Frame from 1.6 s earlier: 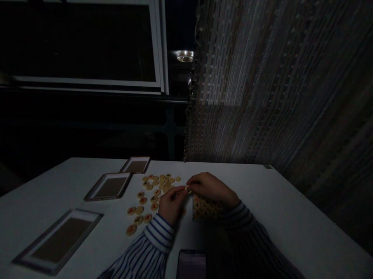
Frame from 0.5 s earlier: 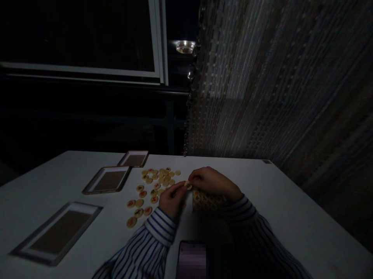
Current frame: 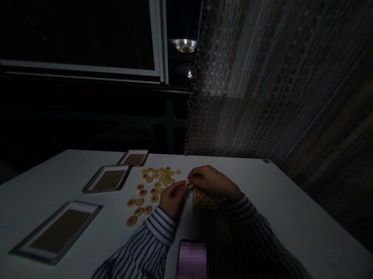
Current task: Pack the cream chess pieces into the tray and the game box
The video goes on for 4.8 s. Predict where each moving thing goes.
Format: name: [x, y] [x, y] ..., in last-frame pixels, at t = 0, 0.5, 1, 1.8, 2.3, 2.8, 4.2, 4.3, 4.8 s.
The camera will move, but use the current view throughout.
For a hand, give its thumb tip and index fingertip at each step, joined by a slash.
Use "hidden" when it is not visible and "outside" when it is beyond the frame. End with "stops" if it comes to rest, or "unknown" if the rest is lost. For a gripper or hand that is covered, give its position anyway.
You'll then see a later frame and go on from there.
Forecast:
cream chess piece with dark character: [189, 184] [190, 185] [190, 186] [188, 185] [186, 184] [196, 182] [197, 184] [197, 185] hidden
left hand: [189, 186]/[186, 182] [189, 188]/[187, 183] [189, 187]/[187, 183] [186, 186]/[185, 183] [183, 185]/[183, 183] [184, 186]/[183, 185] [182, 187]/[181, 186] [182, 186]/[181, 186] [180, 178]/[179, 176]
right hand: [192, 180]/[188, 181] [193, 182]/[188, 181] [193, 182]/[188, 182] [192, 186]/[186, 184] [188, 187]/[185, 183] [198, 185]/[196, 181] [201, 187]/[198, 187] [201, 187]/[197, 187] [203, 175]/[198, 174]

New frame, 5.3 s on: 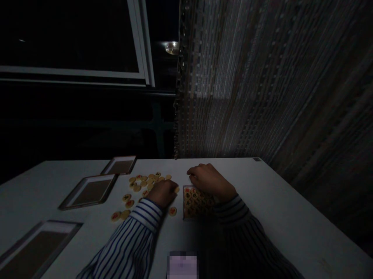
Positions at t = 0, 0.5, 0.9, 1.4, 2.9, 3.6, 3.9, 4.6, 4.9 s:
cream chess piece with dark character: [176, 189] [176, 188] [173, 181] [172, 180] [172, 185] hidden hidden hidden hidden
cream chess piece with dark character: hidden hidden hidden hidden hidden hidden [160, 188] [154, 182] [151, 185]
right hand: [191, 176]/[187, 174] [190, 177]/[187, 175] [189, 178]/[186, 175] [188, 179]/[184, 178] [173, 187]/[175, 184] [166, 187]/[169, 184] [159, 189]/[163, 186] [155, 183]/[154, 183] [152, 184]/[151, 185]

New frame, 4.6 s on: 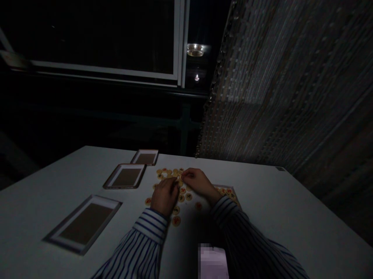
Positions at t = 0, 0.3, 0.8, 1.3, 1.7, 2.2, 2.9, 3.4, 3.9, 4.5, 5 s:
cream chess piece with dark character: [182, 177] [180, 179] [179, 182] [181, 182] [184, 184] [193, 185] [205, 184] [209, 187] [209, 183] [211, 182] [214, 186]
left hand: [177, 185]/[177, 179] [180, 185]/[178, 178] [181, 185]/[179, 179] [183, 186]/[181, 179] [188, 188]/[183, 181] [198, 188]/[192, 183] [209, 186]/[204, 183] [211, 187]/[208, 185] [207, 185]/[205, 182] [206, 184]/[204, 182] [205, 188]/[203, 184]
right hand: [183, 177]/[181, 177] [182, 178]/[179, 178] [181, 179]/[179, 180] [189, 176]/[185, 176] [203, 176]/[199, 176] [208, 176]/[203, 175] [216, 173]/[211, 170] [216, 179]/[209, 177] [212, 188]/[206, 182] [212, 187]/[208, 180] [216, 188]/[213, 187]

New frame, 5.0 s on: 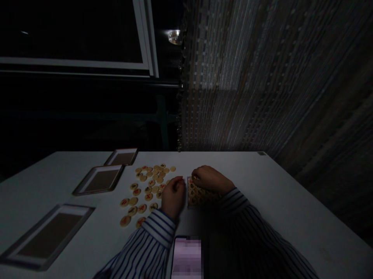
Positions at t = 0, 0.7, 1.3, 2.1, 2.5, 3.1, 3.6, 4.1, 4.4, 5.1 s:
left hand: [183, 181]/[183, 178] [183, 182]/[184, 179] [183, 183]/[184, 180] [184, 184]/[185, 180] [184, 186]/[188, 182] [186, 190]/[191, 185] [186, 191]/[191, 186] [185, 188]/[190, 183] [191, 192]/[194, 187] [143, 171]/[145, 170]
right hand: [195, 180]/[194, 179] [196, 179]/[197, 179] [195, 180]/[195, 181] [195, 180]/[195, 181] [196, 180]/[194, 180] [196, 181]/[197, 183] [195, 182]/[197, 182] [197, 167]/[199, 170] [200, 162]/[198, 162] [199, 162]/[198, 164]

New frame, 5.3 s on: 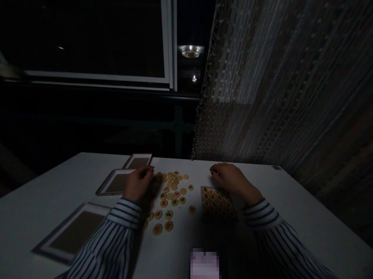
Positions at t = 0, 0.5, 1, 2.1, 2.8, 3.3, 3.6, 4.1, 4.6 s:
cream chess piece with dark character: hidden hidden [177, 172] [177, 164] [190, 167] [206, 183] [211, 188] [209, 190] [206, 189]
left hand: [154, 169]/[154, 169] [163, 169]/[165, 166] [162, 170]/[165, 167] [164, 166]/[166, 163] [178, 168]/[181, 167] [202, 183]/[205, 183] [208, 186]/[210, 185] [207, 191]/[208, 189] [205, 190]/[205, 187]
right hand: [213, 172]/[211, 172] [188, 172]/[185, 171] [179, 174]/[176, 172] [177, 166]/[176, 162] [191, 171]/[188, 166] [209, 187]/[205, 179] [213, 193]/[209, 186] [212, 194]/[207, 189] [210, 191]/[204, 187]

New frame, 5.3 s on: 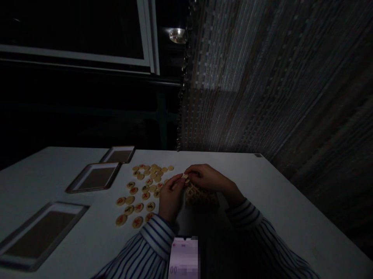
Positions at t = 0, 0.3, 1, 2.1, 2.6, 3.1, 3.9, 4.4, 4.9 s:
cream chess piece with dark character: [185, 177] [186, 179] [186, 177] [199, 176] [198, 179] hidden hidden hidden hidden
right hand: [191, 177]/[184, 176] [190, 178]/[184, 176] [187, 182]/[182, 175] [200, 180]/[198, 177] [200, 180]/[199, 180] [201, 180]/[200, 180] [200, 181]/[198, 181] [199, 181]/[198, 181] [200, 178]/[199, 178]

